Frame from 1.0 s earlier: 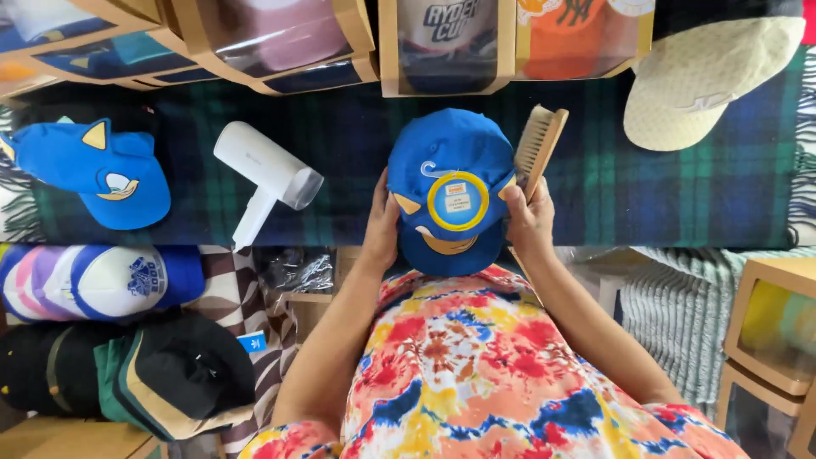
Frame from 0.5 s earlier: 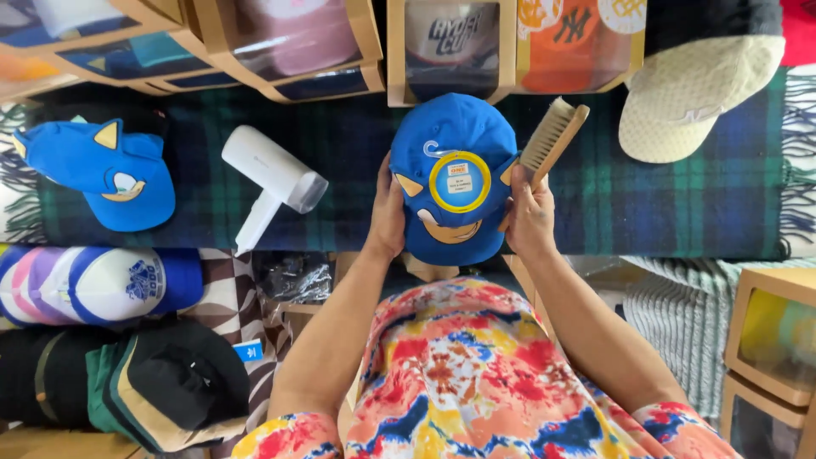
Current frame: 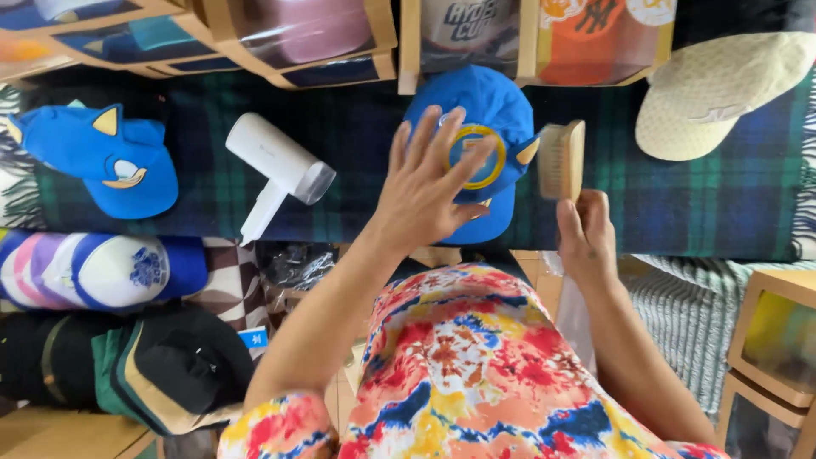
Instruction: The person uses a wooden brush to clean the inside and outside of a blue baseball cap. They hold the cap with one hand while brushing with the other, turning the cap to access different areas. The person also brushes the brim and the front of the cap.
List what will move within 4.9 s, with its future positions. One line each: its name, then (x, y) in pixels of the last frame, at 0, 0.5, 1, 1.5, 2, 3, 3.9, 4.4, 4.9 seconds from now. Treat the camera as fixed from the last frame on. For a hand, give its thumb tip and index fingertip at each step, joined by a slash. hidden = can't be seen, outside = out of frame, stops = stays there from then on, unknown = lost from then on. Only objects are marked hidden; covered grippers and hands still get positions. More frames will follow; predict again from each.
wooden brush: (565, 172) (559, 108) (493, 171) (450, 236) (535, 216) (562, 191) (480, 201) (464, 214) (576, 139)
left hand: (491, 209)/(479, 140) (465, 92)/(448, 79) (463, 94)/(438, 89) (416, 86)/(398, 108) (407, 195)/(422, 198) (424, 202)/(429, 208) (418, 206)/(422, 212) (411, 211)/(416, 218) (427, 214)/(425, 213)
right hand: (559, 201)/(563, 210) (553, 152)/(571, 147) (509, 214)/(529, 216) (463, 257)/(489, 252) (543, 236)/(563, 239) (561, 221)/(587, 226) (510, 210)/(531, 215) (491, 225)/(523, 227) (561, 180)/(576, 196)

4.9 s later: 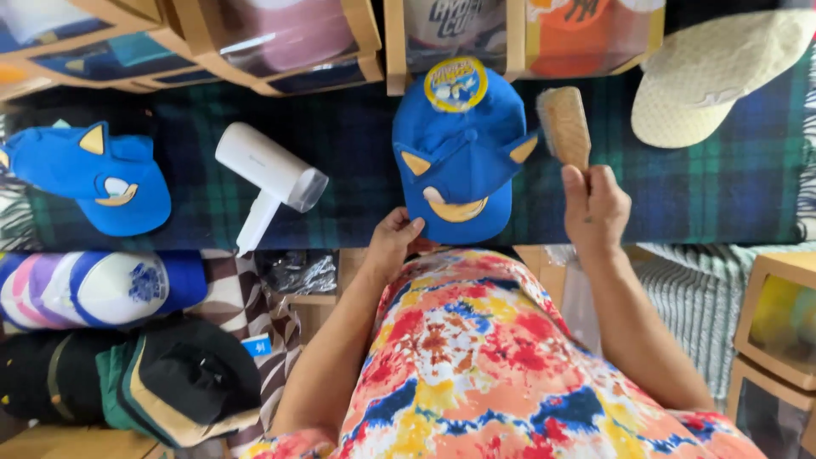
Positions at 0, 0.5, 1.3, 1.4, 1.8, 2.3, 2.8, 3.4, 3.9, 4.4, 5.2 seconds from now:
blue Sonic baseball cap with round tag: (459, 153) (455, 158) (450, 158) (454, 161) (454, 160) (457, 163) (457, 173) (455, 171) (454, 171) (455, 169) (449, 164)
wooden brush: (567, 138) (470, 226) (496, 146) (502, 146) (549, 150) (549, 185) (548, 155) stops
left hand: (421, 220)/(419, 218) (391, 202)/(413, 216) (414, 211)/(416, 215) (411, 211)/(414, 214) (415, 210)/(417, 212) (380, 160)/(377, 151) (388, 158)/(392, 140) (414, 223)/(406, 212) (400, 153)/(404, 121) (388, 181)/(398, 190) (278, 224)/(253, 197)
right hand: (555, 180)/(570, 194) (492, 241)/(513, 243) (514, 179)/(521, 194) (518, 173)/(518, 194) (555, 169)/(557, 192) (549, 137)/(540, 126) (527, 123)/(502, 143) (469, 212)/(455, 188) (464, 175)/(470, 143) (481, 168)/(506, 103) (455, 194)/(459, 164)

